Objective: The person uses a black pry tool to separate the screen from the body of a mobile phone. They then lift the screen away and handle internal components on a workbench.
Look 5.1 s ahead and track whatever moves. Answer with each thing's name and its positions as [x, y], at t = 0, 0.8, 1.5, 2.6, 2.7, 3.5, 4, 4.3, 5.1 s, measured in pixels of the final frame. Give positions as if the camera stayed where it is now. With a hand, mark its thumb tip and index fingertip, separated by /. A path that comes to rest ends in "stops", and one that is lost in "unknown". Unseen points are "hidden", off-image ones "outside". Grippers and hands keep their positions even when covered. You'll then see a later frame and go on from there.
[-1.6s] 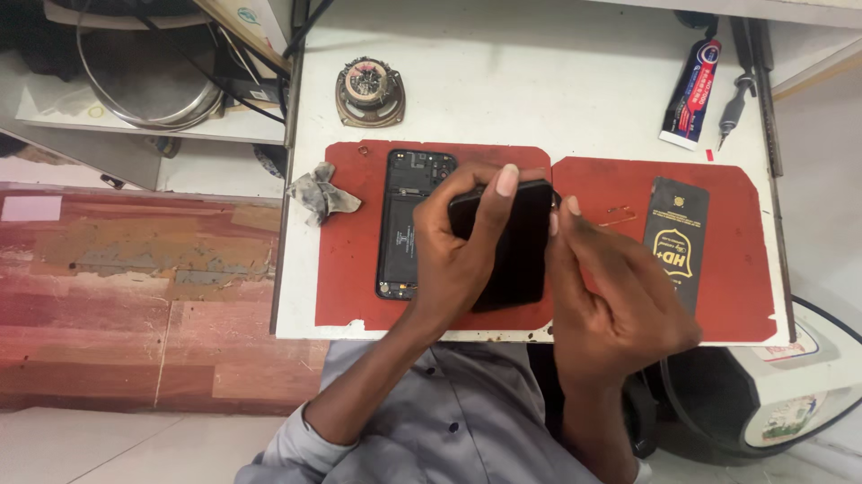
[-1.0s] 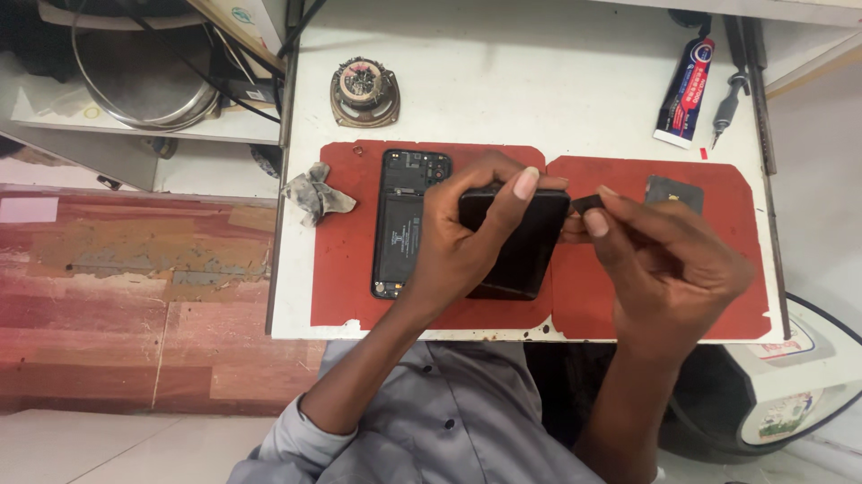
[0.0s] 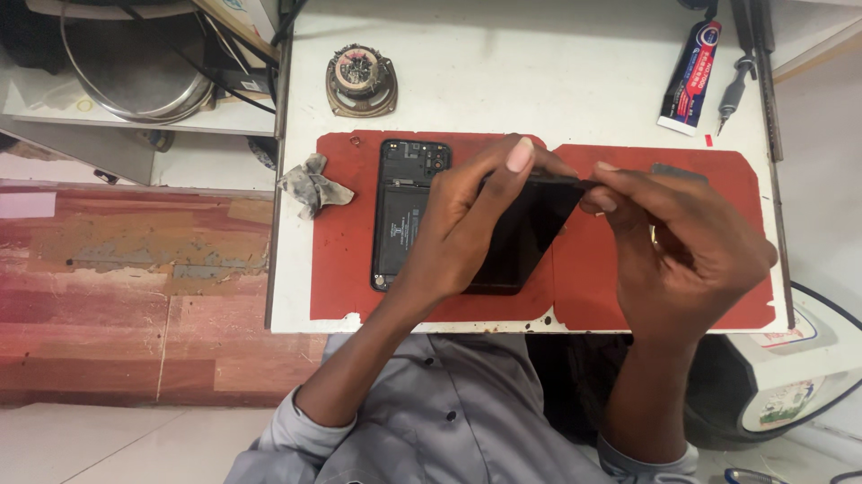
small black pry tool: [591, 184] [594, 187] [606, 199] [604, 218] [604, 218] [602, 213] [595, 219] [597, 214] [587, 221]
left hand: [517, 153]/[562, 178] [529, 155]/[557, 171] [565, 168]/[560, 198] [600, 238]/[574, 226] [600, 238]/[577, 223] [574, 229]/[582, 191] [569, 225]/[561, 203] [560, 221]/[555, 194] [561, 217]/[554, 205]
right hand: [603, 181]/[621, 165] [601, 179]/[613, 172] [623, 193]/[633, 181] [626, 219]/[632, 189] [627, 219]/[631, 190] [617, 214]/[630, 184] [618, 221]/[634, 197] [612, 211]/[632, 193] [601, 230]/[619, 217]

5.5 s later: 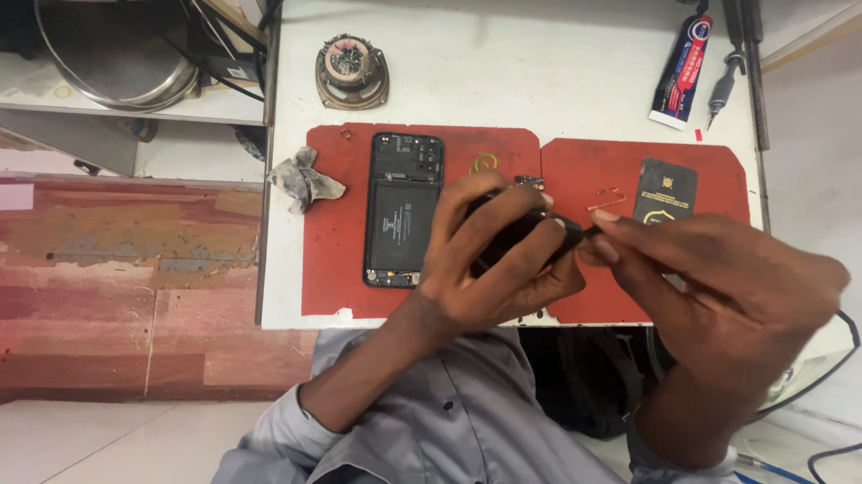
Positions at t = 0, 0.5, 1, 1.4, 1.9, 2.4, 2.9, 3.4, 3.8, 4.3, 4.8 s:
small black pry tool: [590, 231] [584, 217] [584, 230] [579, 234] [581, 233] [585, 233] [586, 227] [580, 232] [581, 224] [578, 219] [561, 212]
left hand: [564, 233]/[555, 224] [571, 220]/[541, 212] [559, 231]/[551, 231] [551, 236]/[546, 239] [545, 232]/[554, 225] [546, 227]/[559, 217] [551, 228]/[571, 214] [568, 241]/[528, 222] [563, 229]/[531, 213] [565, 225]/[530, 208] [565, 230]/[544, 207]
right hand: [601, 227]/[620, 203] [598, 234]/[608, 205] [600, 229]/[613, 200] [599, 231]/[613, 204] [600, 236]/[618, 209] [602, 238]/[615, 207] [596, 221]/[622, 211] [594, 226]/[609, 210] [591, 218]/[603, 209] [590, 214]/[597, 207] [583, 211]/[587, 189]

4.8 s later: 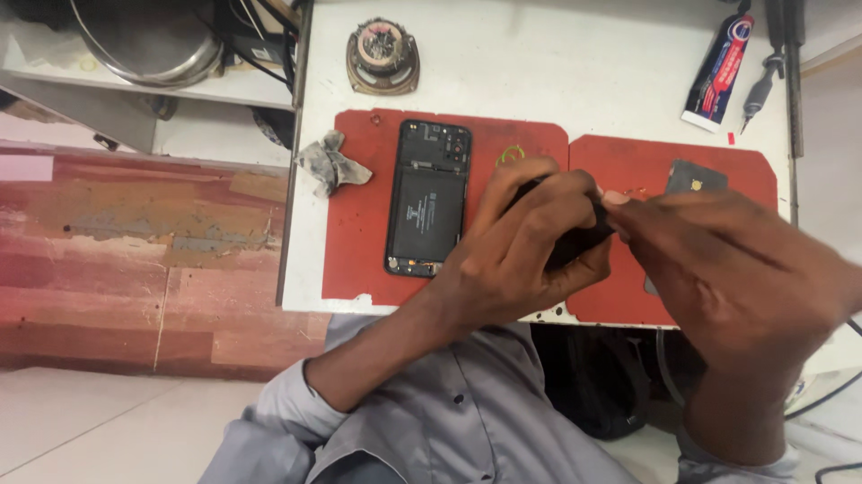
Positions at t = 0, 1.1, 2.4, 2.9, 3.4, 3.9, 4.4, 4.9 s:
small black pry tool: [603, 210] [626, 230] [630, 239] [625, 245] [628, 252] [628, 256] [615, 265] [608, 248]
left hand: [604, 229]/[588, 204] [596, 231]/[608, 224] [597, 237]/[588, 199] [611, 245]/[593, 202] [614, 248]/[604, 214] [600, 254]/[615, 233] [593, 241]/[584, 194] [606, 252]/[590, 191]
right hand: [625, 210]/[634, 187] [670, 235]/[641, 202] [647, 236]/[674, 222] [636, 253]/[659, 250] [640, 247]/[669, 227] [634, 253]/[661, 243] [618, 257]/[637, 255] [608, 257]/[633, 248]

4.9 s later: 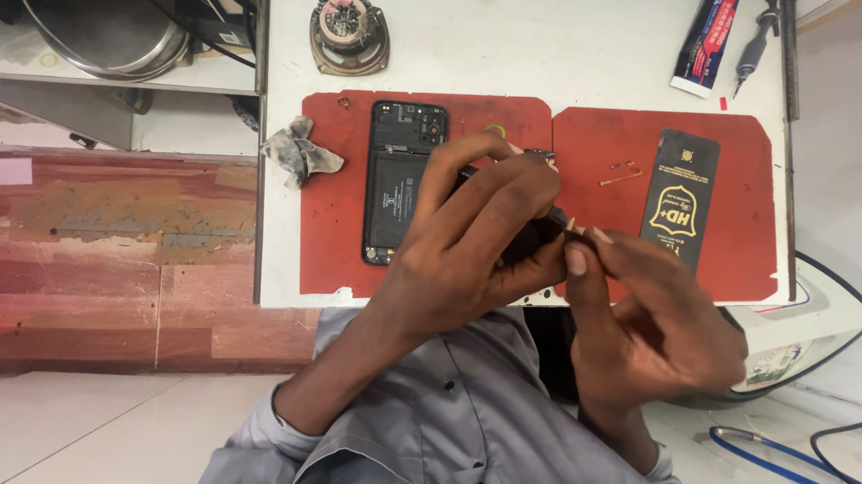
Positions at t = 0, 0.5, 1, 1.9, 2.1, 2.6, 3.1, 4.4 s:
black smartphone with screen: [519, 234] [517, 240] [501, 234] [493, 239] [490, 234] [512, 250] [530, 264] [521, 280]
small black pry tool: [578, 238] [575, 239] [564, 257] [555, 264] [551, 266] [562, 266] [569, 281] [556, 301]
left hand: [576, 243]/[553, 180] [572, 248]/[546, 196] [560, 252]/[539, 239] [559, 258]/[542, 243] [563, 251]/[541, 233] [567, 272]/[536, 260] [567, 278]/[483, 310] [567, 292]/[502, 278]
right hand: [578, 248]/[603, 237] [581, 248]/[609, 244] [568, 260]/[596, 251] [554, 272]/[583, 265] [559, 269]/[580, 268] [570, 267]/[594, 263] [591, 287]/[605, 270] [564, 326]/[584, 296]

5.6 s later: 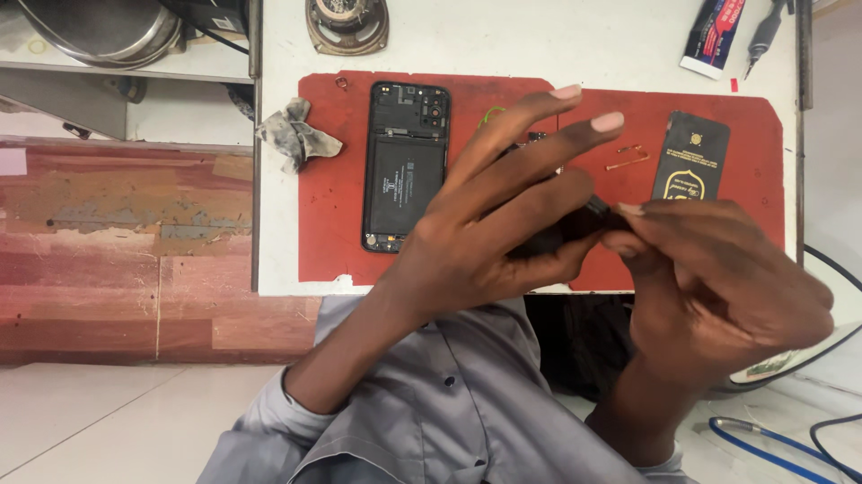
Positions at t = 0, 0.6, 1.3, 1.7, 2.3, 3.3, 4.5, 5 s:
black smartphone with screen: [555, 229] [562, 215] [561, 213] [563, 210] [571, 208] [574, 219] [572, 228] [580, 213]
small black pry tool: [616, 219] [617, 205] [617, 194] [617, 197] [608, 193] [605, 209] [603, 229] [620, 207]
left hand: [596, 230]/[580, 188] [596, 225]/[603, 150] [588, 222]/[601, 149] [588, 221]/[601, 150] [582, 198]/[594, 149] [589, 208]/[589, 168] [585, 223]/[566, 230] [594, 241]/[576, 209]
right hand: [609, 220]/[647, 211] [629, 212]/[649, 206] [634, 207]/[647, 190] [636, 218]/[650, 198] [631, 220]/[627, 207] [658, 250]/[635, 181] [686, 287]/[637, 210] [652, 213]/[654, 170]

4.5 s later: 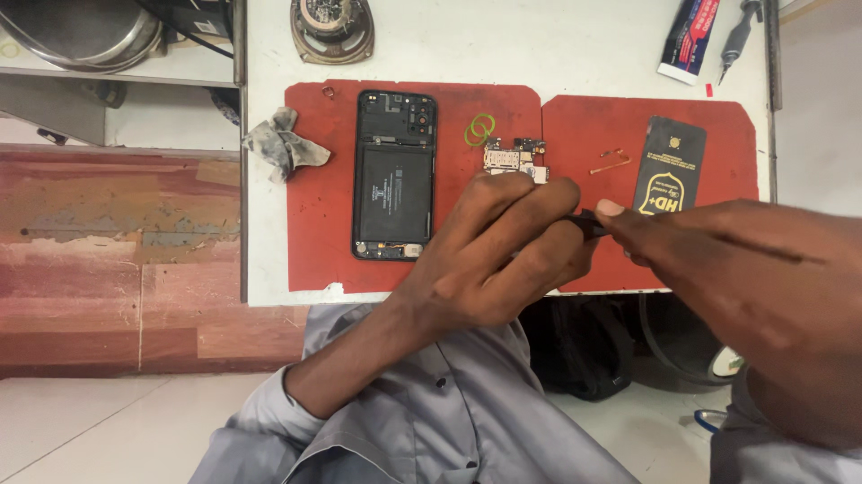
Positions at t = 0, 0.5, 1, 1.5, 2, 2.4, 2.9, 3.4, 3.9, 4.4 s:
black smartphone with screen: [568, 225] [575, 210] [548, 173] [536, 175] [544, 197] [542, 205] [548, 213] [543, 216] [570, 235] [542, 237]
small black pry tool: [597, 226] [613, 203] [625, 134] [606, 135] [617, 180] [613, 202] [622, 214] [605, 223] [596, 233] [592, 235]
left hand: [580, 219]/[563, 227] [589, 237]/[571, 205] [586, 186]/[558, 77] [571, 190]/[538, 103] [581, 203]/[583, 166] [575, 223]/[593, 184] [570, 239]/[591, 182] [575, 235]/[590, 186] [585, 222]/[584, 204] [587, 243]/[547, 249]
right hand: [678, 281]/[629, 206] [644, 209]/[645, 167] [648, 128]/[639, 110] [619, 137]/[618, 106] [635, 178]/[641, 142] [635, 204]/[643, 170] [647, 204]/[665, 188] [635, 239]/[654, 221] [644, 306]/[622, 236] [646, 286]/[626, 225]

